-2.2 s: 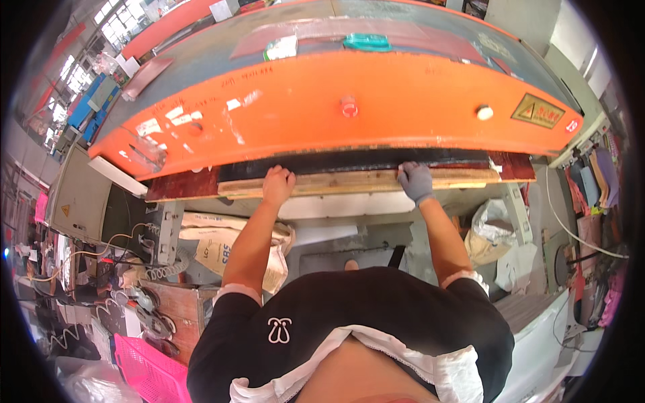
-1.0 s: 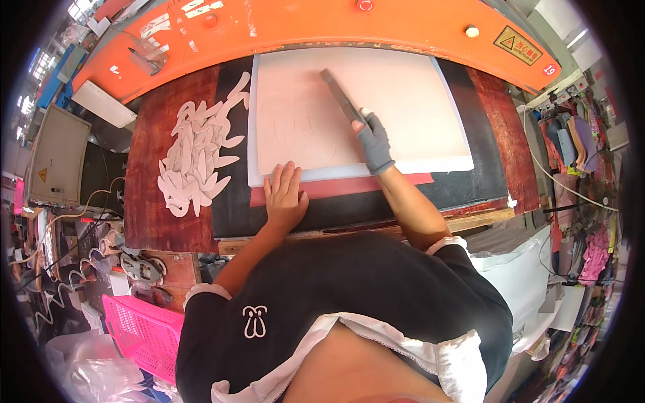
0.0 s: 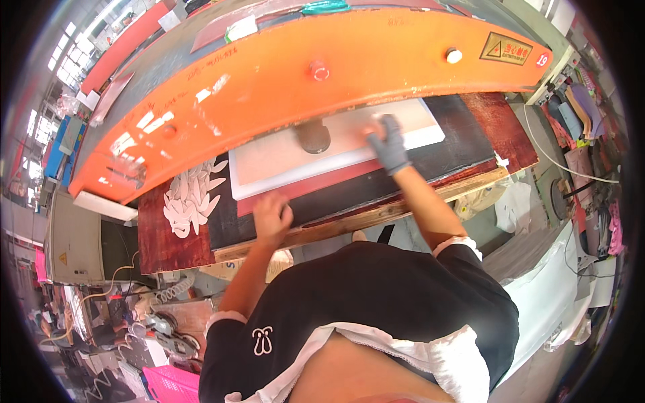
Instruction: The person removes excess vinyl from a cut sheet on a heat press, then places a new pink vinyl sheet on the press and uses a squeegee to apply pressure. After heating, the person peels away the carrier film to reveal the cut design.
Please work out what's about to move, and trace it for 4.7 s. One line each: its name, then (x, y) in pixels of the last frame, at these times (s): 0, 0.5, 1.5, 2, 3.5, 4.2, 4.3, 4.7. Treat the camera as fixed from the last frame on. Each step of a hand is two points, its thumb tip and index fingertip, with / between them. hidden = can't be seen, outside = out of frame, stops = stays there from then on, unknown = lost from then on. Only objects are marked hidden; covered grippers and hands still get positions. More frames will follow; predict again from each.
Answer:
dark metal cutting die: (312, 134) (312, 134) (312, 134) (330, 183) (360, 158) (338, 127) stops
red wooden sliding press table with black mat: (338, 173) (326, 140) (338, 179) (349, 218) (349, 218) (344, 160) (344, 152) (336, 141)
left hand: (294, 213)/(290, 204) (288, 164)/(284, 168) (315, 226)/(306, 231) (326, 284)/(318, 270) (322, 262)/(319, 242) (318, 188)/(315, 189) (314, 176)/(309, 179) (303, 155)/(299, 158)
right hand: (368, 129)/(378, 115) (405, 100)/(407, 102) (395, 189)/(404, 191) (330, 233)/(342, 203) (365, 213)/(376, 186) (443, 73)/(440, 76) (448, 54)/(443, 59) (382, 130)/(387, 129)

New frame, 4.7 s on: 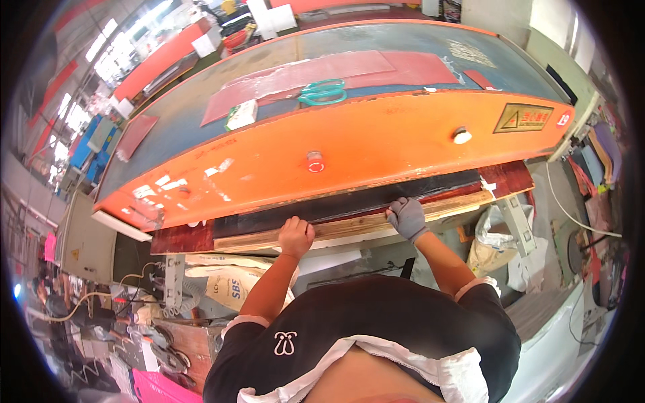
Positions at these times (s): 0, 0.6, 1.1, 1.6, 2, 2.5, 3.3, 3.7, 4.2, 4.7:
dark metal cutting die: (352, 189) (352, 189) (352, 189) (376, 235) (395, 241) (393, 227) hidden hidden hidden (378, 202)
red wooden sliding press table with black mat: (345, 212) (345, 215) (348, 271) (354, 290) (354, 290) (354, 290) (357, 218) (362, 200) (359, 202) (360, 256)
left hand: (310, 226)/(306, 229) (317, 239)/(309, 243) (334, 333)/(325, 335) (339, 349)/(335, 333) (336, 348)/(333, 332) (333, 328)/(330, 310) (339, 242)/(333, 243) (329, 208)/(322, 210) (340, 220)/(323, 210) (360, 310)/(344, 299)
right hand: (389, 209)/(395, 208) (395, 221)/(402, 224) (396, 299)/(406, 290) (372, 306)/(388, 285) (389, 310)/(403, 289) (389, 283)/(407, 260) (461, 139)/(458, 142) (398, 201)/(405, 194) (405, 198)/(413, 195) (429, 275)/(436, 271)

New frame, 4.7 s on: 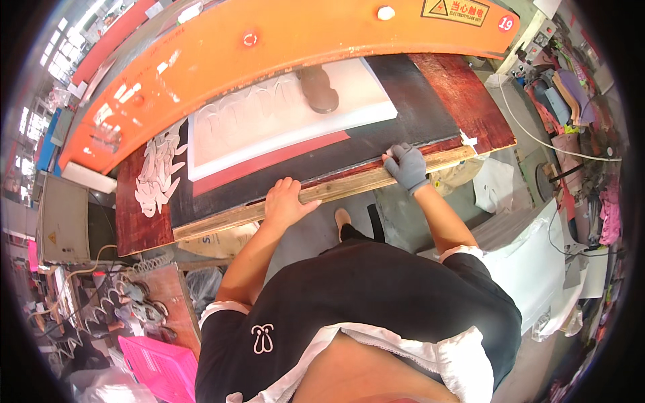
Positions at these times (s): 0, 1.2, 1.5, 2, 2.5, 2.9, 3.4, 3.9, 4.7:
dark metal cutting die: (316, 88) (341, 160) (371, 155) (370, 153) (370, 153) (370, 153) hidden hidden (315, 79)
red wooden sliding press table with black mat: (307, 146) (310, 193) (310, 193) (310, 193) (301, 143) (298, 107) (295, 92) (294, 92) (289, 133)
left hand: (316, 203)/(297, 193) (305, 252)/(299, 228) (305, 251)/(300, 229) (301, 242)/(296, 220) (268, 184)/(266, 161) (279, 157)/(273, 143) (263, 115)/(256, 102) (259, 112)/(253, 101) (292, 210)/(284, 198)
right hand: (383, 157)/(390, 153) (343, 196)/(361, 165) (370, 189)/(386, 159) (391, 196)/(405, 179) (346, 191)/(353, 193) (340, 70)/(343, 69) (313, 79)/(320, 77) (311, 84)/(319, 84) (334, 113)/(347, 97)

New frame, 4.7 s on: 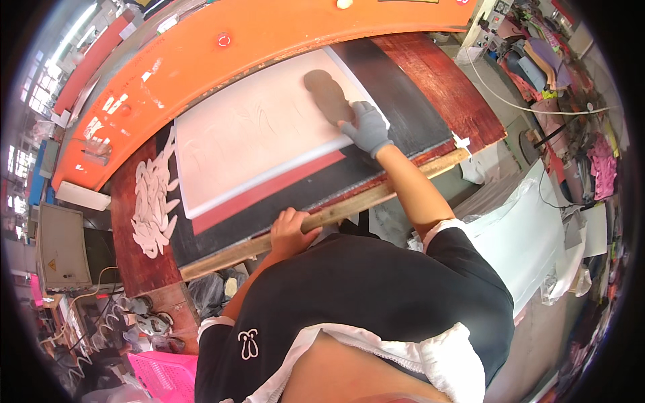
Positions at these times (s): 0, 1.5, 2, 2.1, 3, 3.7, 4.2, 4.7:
dark metal cutting die: (329, 98) (212, 196) (169, 195) (180, 209) (180, 209) (180, 209) (203, 208) (216, 199)
pale pink vinyl sheet: (267, 126) (267, 126) (267, 126) (267, 126) (305, 174) (296, 184) (304, 185) (305, 177)
red wooden sliding press table with black mat: (292, 146) (246, 204) stops
left hand: (316, 229)/(307, 218) (255, 255)/(239, 236) (250, 261)/(236, 244) (249, 262)/(235, 246) (251, 303)/(254, 307) (224, 251)/(216, 239) (198, 197)/(193, 187) (194, 167)/(199, 160)
right hand: (342, 126)/(352, 107) (276, 162)/(271, 164) (225, 199)/(224, 174) (248, 198)/(249, 175) (444, 206)/(448, 214) (263, 234)/(258, 209) (237, 230)/(225, 203) (237, 233)/(227, 207)

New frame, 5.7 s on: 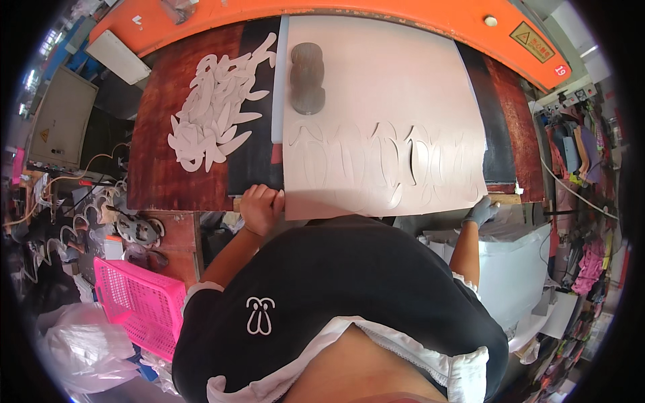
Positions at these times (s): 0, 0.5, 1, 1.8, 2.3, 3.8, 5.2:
red wooden sliding press table with black mat: (338, 119) (370, 140) (354, 125) (356, 134) (348, 180) (358, 170) (376, 99)
left hand: (281, 194)/(274, 199) (278, 177)/(266, 188) (273, 137)/(262, 150) (273, 157)/(261, 168) (294, 247)/(285, 258) (290, 237)/(282, 246) (281, 96)/(269, 106)
right hand: (489, 198)/(498, 204) (497, 175)/(507, 175) (498, 116)/(495, 114) (481, 150)/(480, 148) (329, 190)/(345, 160) (399, 151)/(404, 137) (481, 114)/(481, 115)

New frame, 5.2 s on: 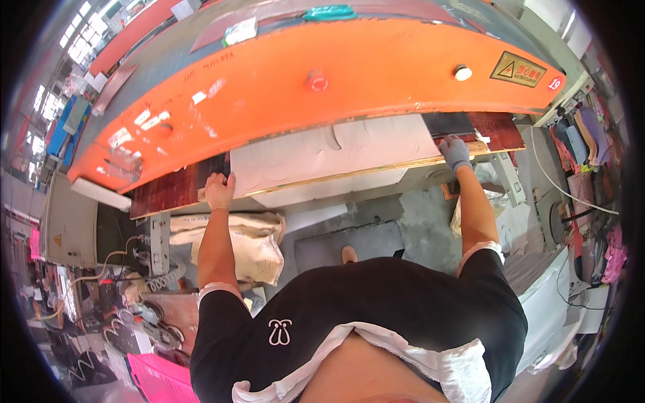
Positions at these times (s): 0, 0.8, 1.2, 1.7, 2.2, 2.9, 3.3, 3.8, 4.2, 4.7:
dark metal cutting die: hidden (280, 191) (317, 205) (316, 187) (307, 139) stops
red wooden sliding press table with black mat: (328, 159) (326, 226) (326, 226) (326, 226) (315, 196) (332, 156) (327, 153) (333, 153) (325, 184) (313, 222)
left hand: (231, 174)/(223, 184) (253, 303)/(247, 313) (257, 321)/(252, 329) (253, 305)/(248, 315) (242, 250)/(237, 262) (229, 184)/(224, 193) (227, 177)/(223, 185) (228, 179)/(223, 188) (236, 241)/(232, 250) (252, 303)/(248, 312)
right hand: (442, 141)/(443, 142) (276, 216)/(295, 195) (314, 224)/(333, 197) (308, 212)/(328, 186) (353, 151)/(363, 139) (453, 66)/(451, 68) (433, 133)/(438, 136) (439, 144)/(442, 147) (465, 197)/(469, 199) (362, 214)/(373, 189)

